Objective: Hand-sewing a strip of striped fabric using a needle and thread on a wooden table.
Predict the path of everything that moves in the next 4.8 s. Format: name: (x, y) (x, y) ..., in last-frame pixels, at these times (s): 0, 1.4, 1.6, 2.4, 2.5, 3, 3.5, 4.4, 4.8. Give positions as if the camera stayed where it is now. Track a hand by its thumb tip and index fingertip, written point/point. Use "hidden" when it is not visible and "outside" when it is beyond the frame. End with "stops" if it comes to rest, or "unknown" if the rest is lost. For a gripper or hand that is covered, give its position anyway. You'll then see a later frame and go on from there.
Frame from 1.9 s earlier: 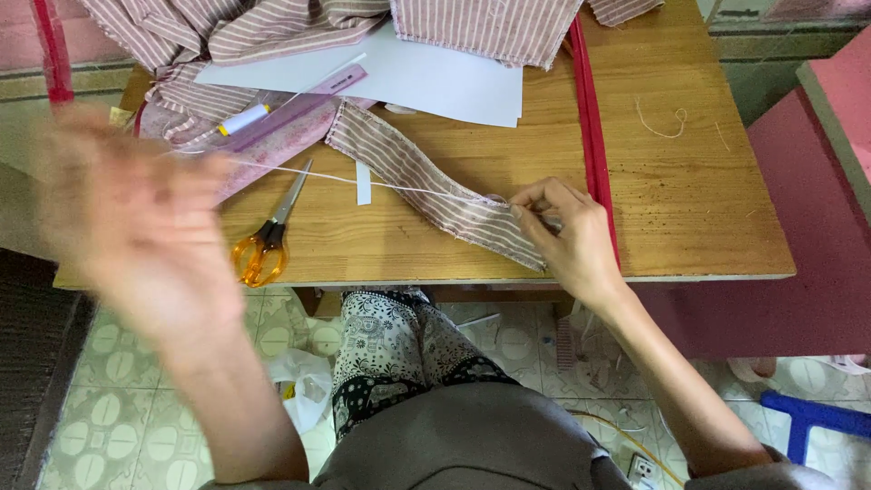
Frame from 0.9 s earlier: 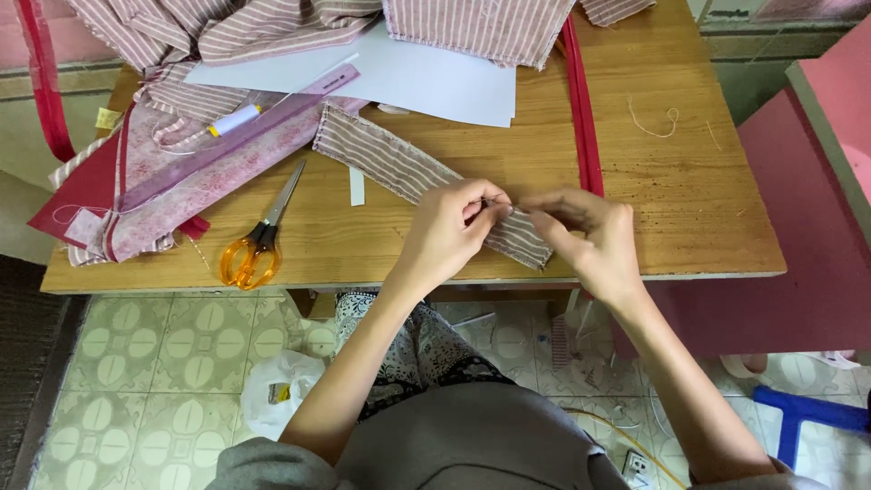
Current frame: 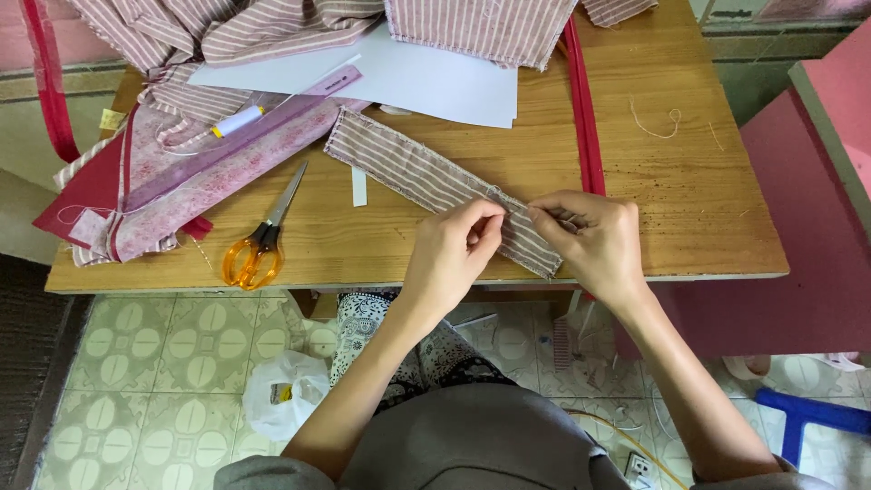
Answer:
pink striped fabric strip: (444, 188) (439, 196) (436, 190) (438, 190) (439, 189) (439, 186) (444, 181) (415, 164) (469, 212)
sewing needle with white thread: (505, 214) (330, 128) (201, 131) (505, 216) (509, 213) (514, 210) (514, 211) (519, 204) (433, 167)
left hand: (498, 223)/(503, 220) (342, 138)/(370, 141) (218, 148)/(246, 145) (491, 231)/(497, 222) (498, 228)/(503, 218) (502, 219)/(508, 213) (502, 216)/(511, 214) (509, 212)/(509, 206) (440, 171)/(460, 173)

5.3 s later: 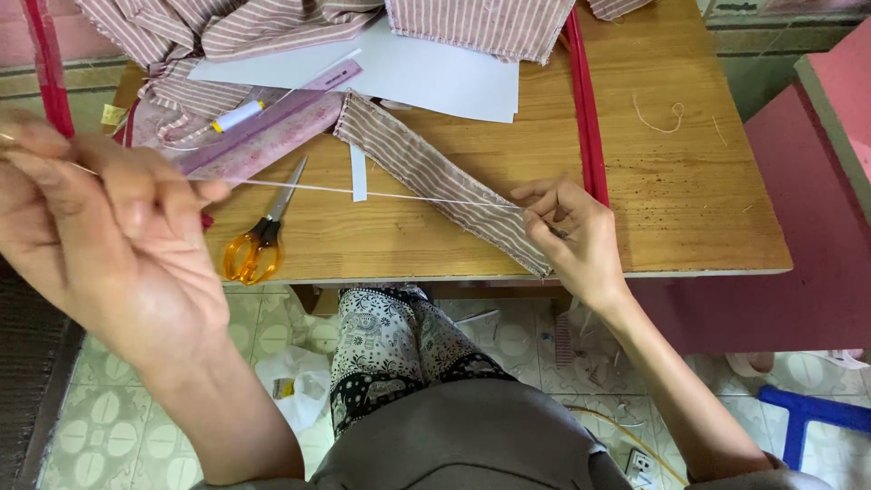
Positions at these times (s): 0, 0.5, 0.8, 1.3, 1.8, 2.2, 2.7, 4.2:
pink striped fabric strip: (441, 184) (429, 185) (433, 175) (421, 181) (421, 182) (436, 185) (437, 186) (435, 192)
sewing needle with white thread: (16, 142) (515, 217) (517, 212) (523, 211) (521, 209) (509, 215) (511, 215) (55, 120)
left hand: (55, 160)/(70, 136) (499, 215)/(504, 206) (509, 217)/(515, 218) (512, 215)/(517, 206) (507, 208)/(515, 201) (501, 223)/(510, 220) (507, 220)/(512, 223) (175, 125)/(162, 110)

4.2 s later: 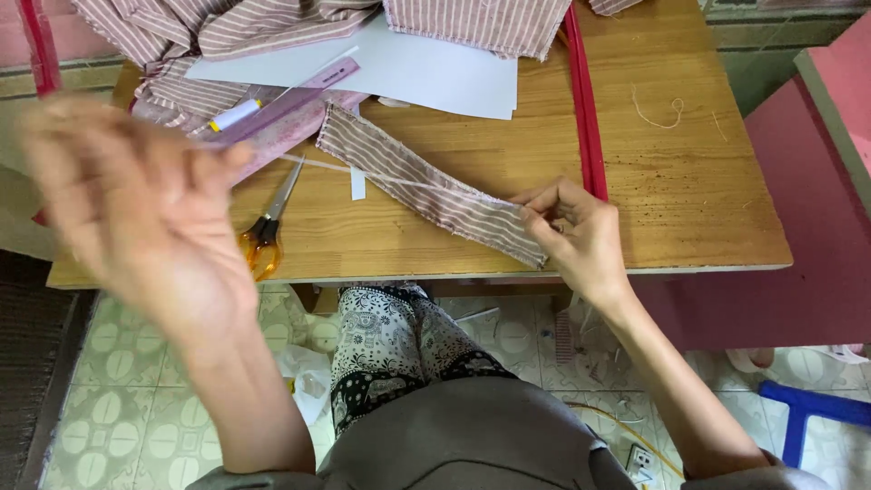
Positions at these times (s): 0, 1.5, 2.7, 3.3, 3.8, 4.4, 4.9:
pink striped fabric strip: (430, 192) (417, 173) (419, 179) (428, 186) (429, 188) (424, 181) (429, 187)
sewing needle with white thread: (41, 122) (521, 200) (474, 205) (512, 213) (522, 213) (505, 179) (189, 109)
left hand: (163, 126)/(150, 112) (514, 200)/(514, 203) (466, 211)/(471, 206) (499, 225)/(509, 220) (520, 219)/(519, 209) (499, 178)/(511, 183) (214, 130)/(246, 123)

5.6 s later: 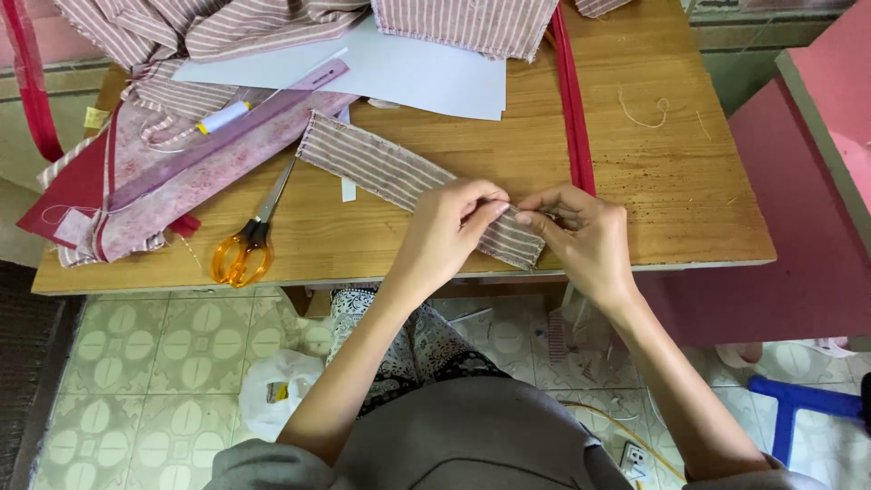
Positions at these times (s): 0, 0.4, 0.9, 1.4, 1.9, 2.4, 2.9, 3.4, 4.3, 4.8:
pink striped fabric strip: (411, 182) (404, 184) (408, 182) (422, 191) (418, 186) (410, 182) (409, 171) (433, 177) (433, 173) (433, 169)
sewing needle with white thread: (512, 206) (521, 207) (517, 209) (507, 219) (513, 213) (508, 186) (512, 198) (298, 118) (520, 211) (520, 209)
left hand: (500, 208)/(507, 200) (511, 210)/(507, 203) (508, 211)/(509, 203) (503, 224)/(510, 221) (505, 220)/(510, 218) (503, 189)/(504, 197) (509, 196)/(509, 194) (299, 133)/(331, 133) (506, 221)/(522, 213) (512, 215)/(514, 207)
right hand: (518, 215)/(522, 203) (533, 215)/(528, 209) (522, 210)/(520, 203) (532, 209)/(528, 205) (524, 213)/(518, 210) (520, 226)/(526, 223) (516, 226)/(525, 224) (523, 221)/(527, 223) (539, 209)/(535, 204) (533, 217)/(529, 211)

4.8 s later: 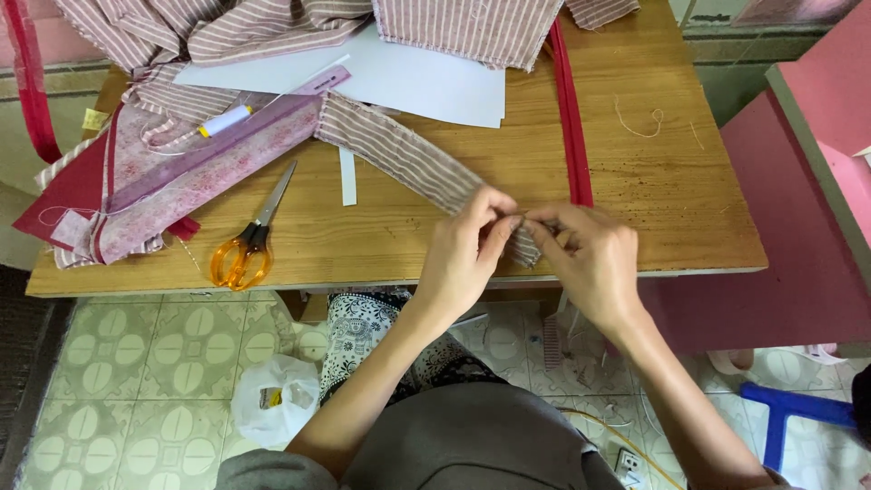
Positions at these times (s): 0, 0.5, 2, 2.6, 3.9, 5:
pink striped fabric strip: (435, 174) (422, 173) (433, 180) (420, 174) (426, 209) (407, 191)
sewing needle with white thread: (521, 215) (504, 181) (521, 218) (525, 211) (367, 123) (522, 215)
left hand: (514, 221)/(516, 213) (498, 182)/(510, 187) (507, 230)/(519, 223) (519, 214)/(514, 211) (366, 132)/(383, 136) (510, 221)/(510, 216)
right hand: (534, 223)/(529, 217) (525, 227)/(530, 224) (540, 216)/(535, 211) (535, 227)/(535, 225) (516, 229)/(523, 232) (528, 224)/(527, 214)

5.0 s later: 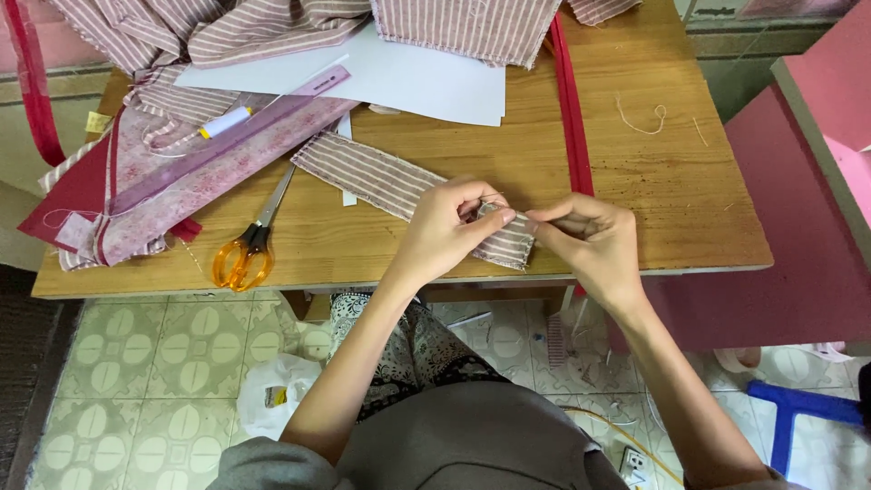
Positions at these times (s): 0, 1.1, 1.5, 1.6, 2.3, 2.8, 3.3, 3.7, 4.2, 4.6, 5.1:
pink striped fabric strip: (406, 191) (421, 194) (421, 193) (421, 192) (407, 197) (415, 205) (384, 182) (413, 192) (413, 192) (406, 188) (383, 183)
sewing needle with white thread: (521, 214) (512, 216) (512, 216) (512, 215) (506, 182) (309, 107) (457, 188) (516, 215) (514, 216) (520, 210) (463, 158)
left hand: (509, 220)/(509, 215) (502, 228)/(507, 225) (499, 225)/(507, 224) (500, 225)/(507, 224) (500, 182)/(512, 194) (316, 119)/(349, 129) (450, 193)/(460, 176) (502, 228)/(516, 220) (501, 229)/(515, 223) (512, 214)/(506, 206) (471, 166)/(481, 169)
right hand: (527, 223)/(527, 213) (532, 215)/(529, 206) (530, 218)/(527, 208) (527, 218)/(525, 210) (515, 229)/(527, 229) (517, 229)/(523, 235) (529, 221)/(526, 212) (532, 220)/(528, 212) (531, 217)/(528, 212) (527, 220)/(529, 217) (520, 220)/(530, 221)

